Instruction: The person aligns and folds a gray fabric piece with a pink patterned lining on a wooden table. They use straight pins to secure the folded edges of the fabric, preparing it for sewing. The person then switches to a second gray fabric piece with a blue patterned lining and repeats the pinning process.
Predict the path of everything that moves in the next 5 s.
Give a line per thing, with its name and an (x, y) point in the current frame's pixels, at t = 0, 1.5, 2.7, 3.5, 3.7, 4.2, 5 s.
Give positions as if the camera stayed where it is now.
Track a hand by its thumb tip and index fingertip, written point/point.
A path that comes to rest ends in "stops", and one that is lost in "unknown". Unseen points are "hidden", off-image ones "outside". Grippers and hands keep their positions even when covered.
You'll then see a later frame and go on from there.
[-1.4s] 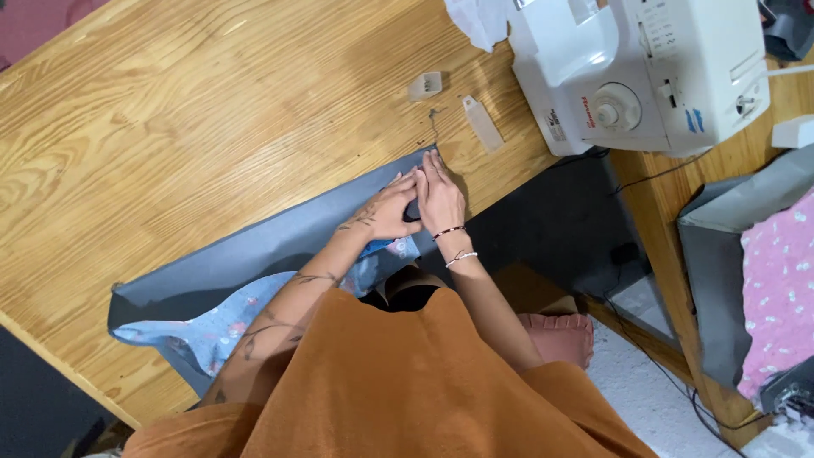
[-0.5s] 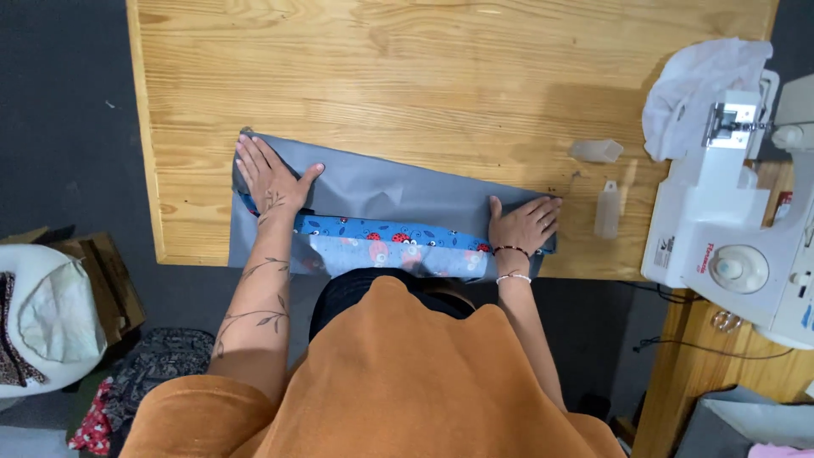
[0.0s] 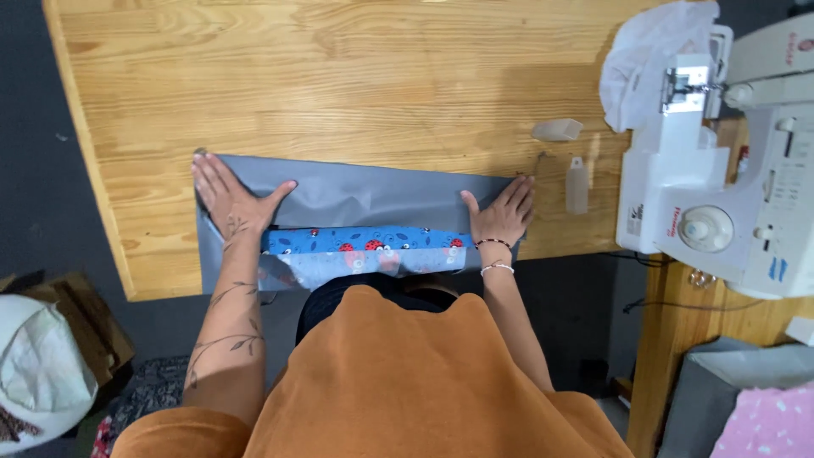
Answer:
gray fabric with blue patterned lining: (365, 219) (362, 215) (362, 215) (362, 212) (351, 214) (355, 227) (347, 226)
clear plastic pin box: (557, 130) (387, 120) (350, 80) (332, 73) stops
straight pin: hidden hidden (427, 94) (394, 134) (332, 174) (306, 186) (215, 162)
left hand: (295, 184)/(207, 152) (386, 126)/(396, 120) (337, 89)/(349, 67) (211, 185)/(199, 169) (210, 180)/(196, 166) (221, 183)/(212, 161) (213, 170)/(196, 169)
right hand: (460, 193)/(522, 179) (398, 127)/(402, 116) (430, 99)/(432, 91) (400, 140)/(397, 135) (333, 176)/(330, 175) (314, 207)/(320, 206) (220, 166)/(219, 162)

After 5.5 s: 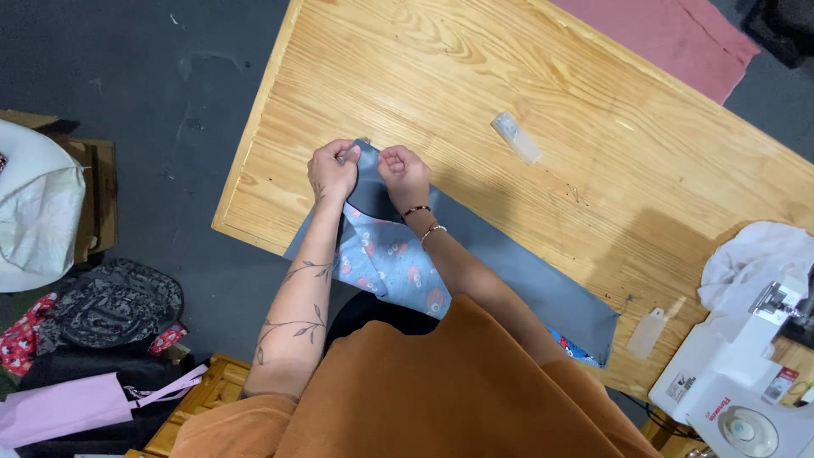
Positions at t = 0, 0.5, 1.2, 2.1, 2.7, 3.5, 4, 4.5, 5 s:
gray fabric with blue patterned lining: (426, 261) (424, 263) (422, 263) (420, 263) (467, 264) (446, 254) stops
left hand: (355, 150)/(356, 147) (355, 148)/(355, 148) (355, 149)/(354, 152) (358, 151)/(361, 149) (370, 158)/(356, 138) (433, 206)/(395, 161) (439, 221)/(396, 162) (453, 217)/(391, 159) (463, 214)/(392, 158)
right hand: (380, 160)/(381, 157) (376, 164)/(376, 161) (376, 163)/(375, 161) (370, 157)/(377, 150) (418, 233)/(420, 219) (551, 282)/(601, 303) (540, 287)/(608, 303) stops

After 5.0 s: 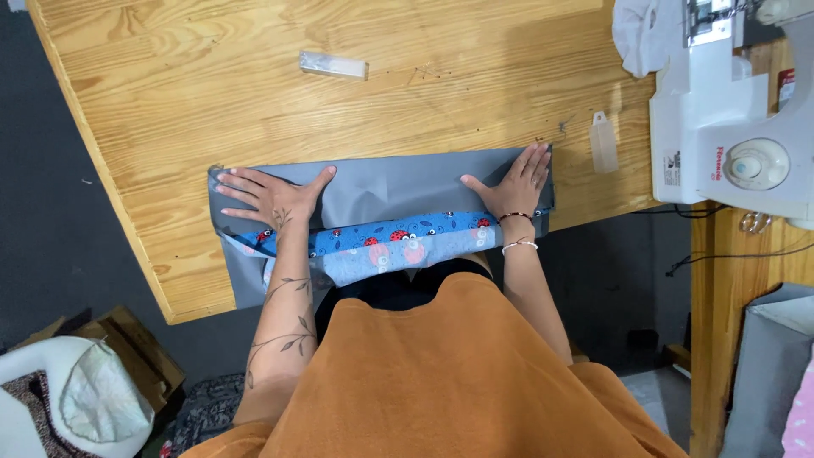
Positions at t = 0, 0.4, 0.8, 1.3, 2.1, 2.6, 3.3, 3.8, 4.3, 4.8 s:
gray fabric with blue patterned lining: (385, 214) (380, 212) (378, 213) (365, 221) (361, 219) (366, 216) (370, 212) (355, 207) (394, 207) (395, 209)
left hand: (334, 168)/(233, 168) (331, 167)/(226, 171) (328, 171)/(226, 169) (336, 172)/(317, 160) (329, 169)/(320, 168) (319, 166)/(331, 167) (324, 162)/(329, 156) (427, 212)/(428, 181) (424, 215)/(396, 163) (418, 206)/(395, 159)
right hand: (460, 181)/(532, 144) (434, 89)/(442, 69) (439, 84)/(447, 81) (344, 169)/(341, 166) (341, 167)/(341, 166) (340, 166)/(341, 164) (382, 185)/(394, 161) (474, 168)/(529, 153) (461, 177)/(535, 145) (461, 163)/(535, 144)

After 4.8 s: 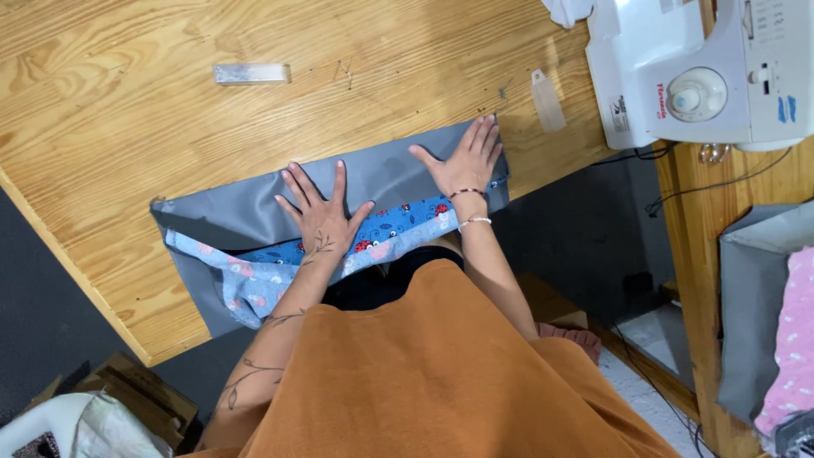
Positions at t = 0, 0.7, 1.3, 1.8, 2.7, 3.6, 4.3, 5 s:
gray fabric with blue patterned lining: (350, 210) (325, 218) (327, 215) (328, 214) (323, 216) (321, 219) (320, 218) (332, 206)
straight pin: hidden hidden (349, 83) (384, 145) (383, 146) (371, 154) hidden hidden
straight pin: hidden hidden hidden hidden hidden hidden (349, 80) (468, 153)
left hand: (372, 202)/(338, 160) (396, 187)/(390, 155) (398, 188)/(392, 165) (397, 187)/(391, 155) (383, 196)/(369, 160) (379, 195)/(372, 160) (379, 196)/(374, 159) (387, 195)/(383, 156)
right hand: (408, 151)/(480, 117) (396, 150)/(476, 118) (347, 90)/(358, 94) (388, 146)/(385, 139) (390, 148)/(391, 148) (380, 155)/(384, 144) (351, 78)/(360, 70) (464, 158)/(468, 159)

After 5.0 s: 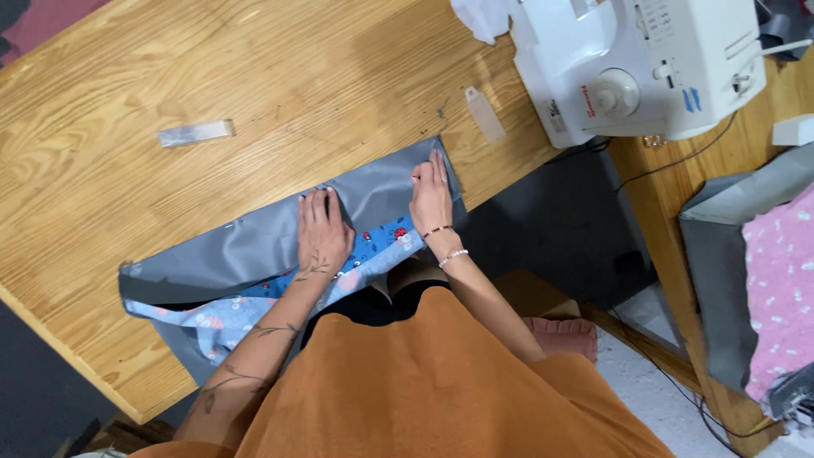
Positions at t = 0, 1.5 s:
gray fabric with blue patterned lining: (290, 244) (306, 239)
straight pin: (415, 173) (441, 136)
left hand: (343, 225)/(332, 190) (436, 185)/(437, 147)
right hand: (412, 179)/(415, 180) (440, 137)/(443, 134)

